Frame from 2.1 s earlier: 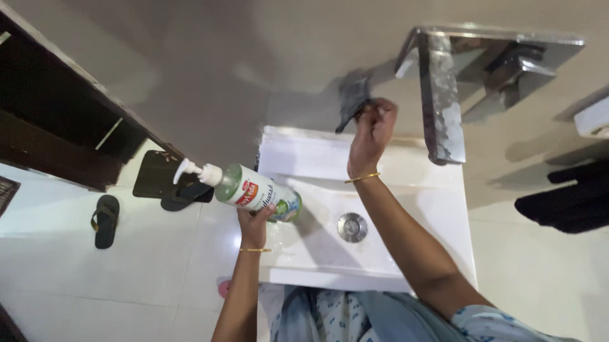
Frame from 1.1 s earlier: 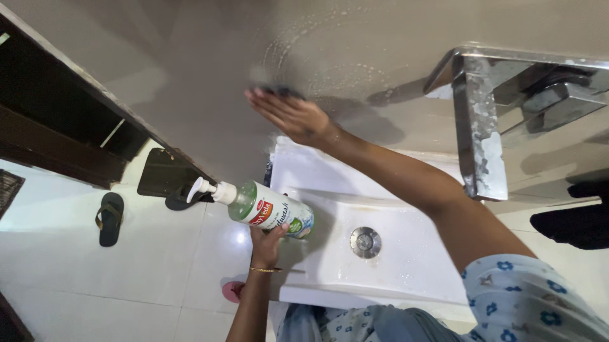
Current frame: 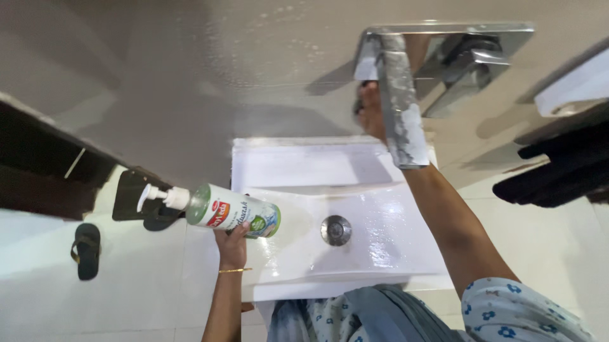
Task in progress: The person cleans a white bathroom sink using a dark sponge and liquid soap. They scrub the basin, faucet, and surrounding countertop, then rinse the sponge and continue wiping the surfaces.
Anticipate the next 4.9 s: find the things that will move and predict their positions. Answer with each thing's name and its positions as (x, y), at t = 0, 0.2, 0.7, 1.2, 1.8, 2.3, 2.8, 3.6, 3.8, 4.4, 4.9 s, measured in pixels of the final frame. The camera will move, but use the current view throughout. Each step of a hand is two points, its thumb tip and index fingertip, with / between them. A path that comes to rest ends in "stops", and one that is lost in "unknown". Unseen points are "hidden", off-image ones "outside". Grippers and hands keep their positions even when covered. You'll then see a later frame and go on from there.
dark scrub sponge: (361, 103) (423, 104) (317, 129) (315, 3) (254, 124) (319, 16) (424, 98) (361, 139) (397, 159) (388, 126) (388, 93)
left hand: (249, 224)/(229, 201) (249, 222)/(229, 200) (251, 226)/(230, 203) (256, 226)/(242, 206) (259, 224)/(248, 206) (253, 226)/(235, 204) stops
right hand: (370, 103)/(375, 82) (424, 97)/(450, 85) (307, 123)/(338, 126) (273, 30)/outside (260, 138)/(234, 130) (280, 50)/(282, 10) (442, 96)/(447, 92) (370, 136)/(373, 121) (408, 154)/(416, 135) (415, 140)/(392, 146) (420, 106)/(391, 124)

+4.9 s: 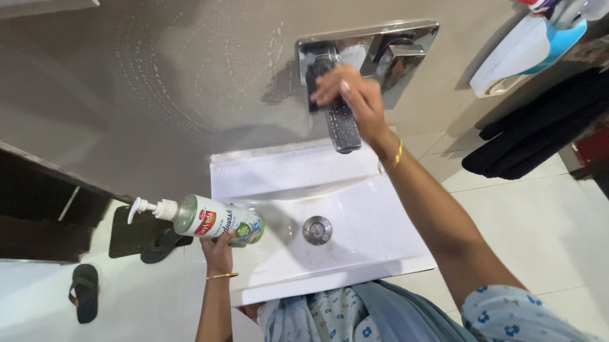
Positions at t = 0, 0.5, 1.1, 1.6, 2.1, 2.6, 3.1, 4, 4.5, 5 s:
dark scrub sponge: (319, 81) (344, 91) (386, 71) (373, 35) (356, 30) (285, 91) (246, 76) (384, 96) (395, 91) (361, 129)
right hand: (346, 88)/(329, 109) (343, 98)/(333, 72) (381, 64)/(376, 73) (376, 49)/(370, 37) (362, 62)/(357, 33) (273, 122)/(276, 88) (243, 106)/(231, 84) (364, 110)/(387, 85) (380, 100)/(413, 82) (375, 113)/(365, 128)

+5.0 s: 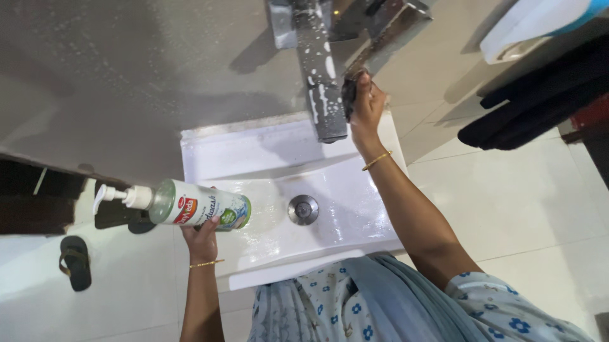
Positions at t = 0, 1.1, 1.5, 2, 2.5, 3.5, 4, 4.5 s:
green liquid soap pump bottle: (198, 206) (133, 206) (95, 224) (102, 219) (169, 144) (211, 119) stops
dark scrub sponge: (349, 95) (314, 121) (215, 159) (242, 198) (229, 190) (250, 251) (313, 222) (387, 203)
left hand: (218, 216)/(193, 191) (151, 218)/(124, 189) (107, 235)/(82, 206) (118, 235)/(101, 210) (179, 166)/(148, 128) (240, 251)/(243, 227) (255, 252)/(262, 230) (262, 259)/(262, 231)
right hand: (366, 75)/(354, 93) (295, 131)/(308, 110) (206, 186)/(213, 185) (244, 219)/(248, 215) (224, 215)/(226, 212) (249, 279)/(244, 262) (304, 225)/(301, 218) (381, 210)/(380, 199)

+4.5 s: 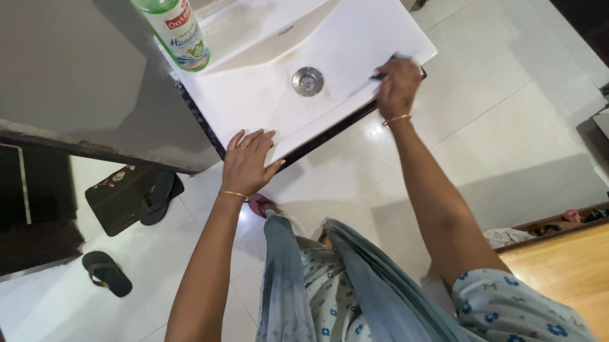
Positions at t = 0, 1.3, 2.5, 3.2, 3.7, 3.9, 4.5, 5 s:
dark scrub sponge: (390, 68) hidden (319, 120) (297, 133) hidden hidden hidden hidden
left hand: (282, 161)/(273, 133) (269, 154)/(279, 137) (265, 152)/(273, 140) (276, 160)/(276, 136) (276, 157)/(282, 131) (276, 152)/(285, 127) (278, 151)/(289, 134) (278, 149)/(289, 132)
right hand: (385, 80)/(381, 68) (315, 120)/(341, 119) (314, 130)/(311, 116) (287, 152)/(290, 131) (406, 70)/(409, 64) (345, 123)/(338, 107) (357, 128)/(349, 108) (300, 156)/(293, 138)

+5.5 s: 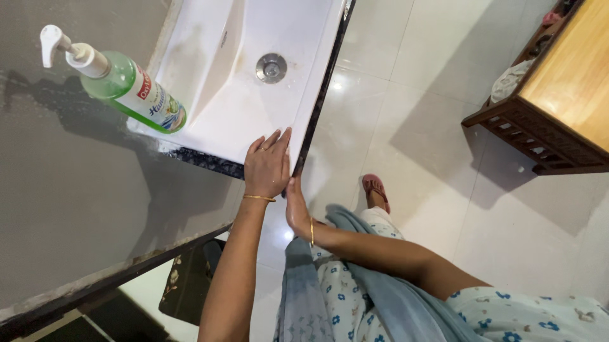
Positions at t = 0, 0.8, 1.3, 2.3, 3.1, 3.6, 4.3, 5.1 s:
left hand: (286, 151)/(288, 128) (283, 153)/(290, 129) (280, 153)/(287, 129) (290, 163)/(280, 129) (304, 154)/(290, 124) (308, 155)/(294, 127) (304, 156)/(291, 127) (377, 26)/outside
right hand: (299, 170)/(294, 154) (297, 165)/(301, 147) (297, 122)/(306, 106) (295, 107)/(317, 85) (310, 63)/(338, 48) (306, 86)/(335, 69) (316, 60)/(352, 29) (373, 10)/(352, 24)

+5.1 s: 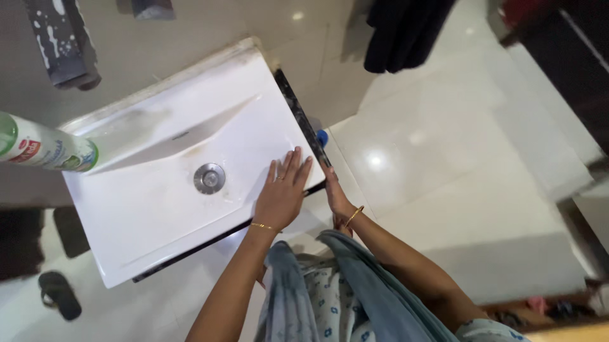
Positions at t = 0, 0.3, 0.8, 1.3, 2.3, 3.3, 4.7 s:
dark scrub sponge: hidden hidden hidden hidden (299, 107) (285, 73) (311, 123)
left hand: (299, 191)/(305, 157) (325, 191)/(303, 146) (330, 189)/(301, 141) (330, 185)/(302, 139) (333, 186)/(304, 137) stops
right hand: (330, 166)/(317, 157) (302, 123)/(291, 114) (320, 160)/(311, 152) (297, 120)/(289, 113) (304, 116)/(293, 106) (284, 86)/(280, 79) (320, 134)/(307, 129)

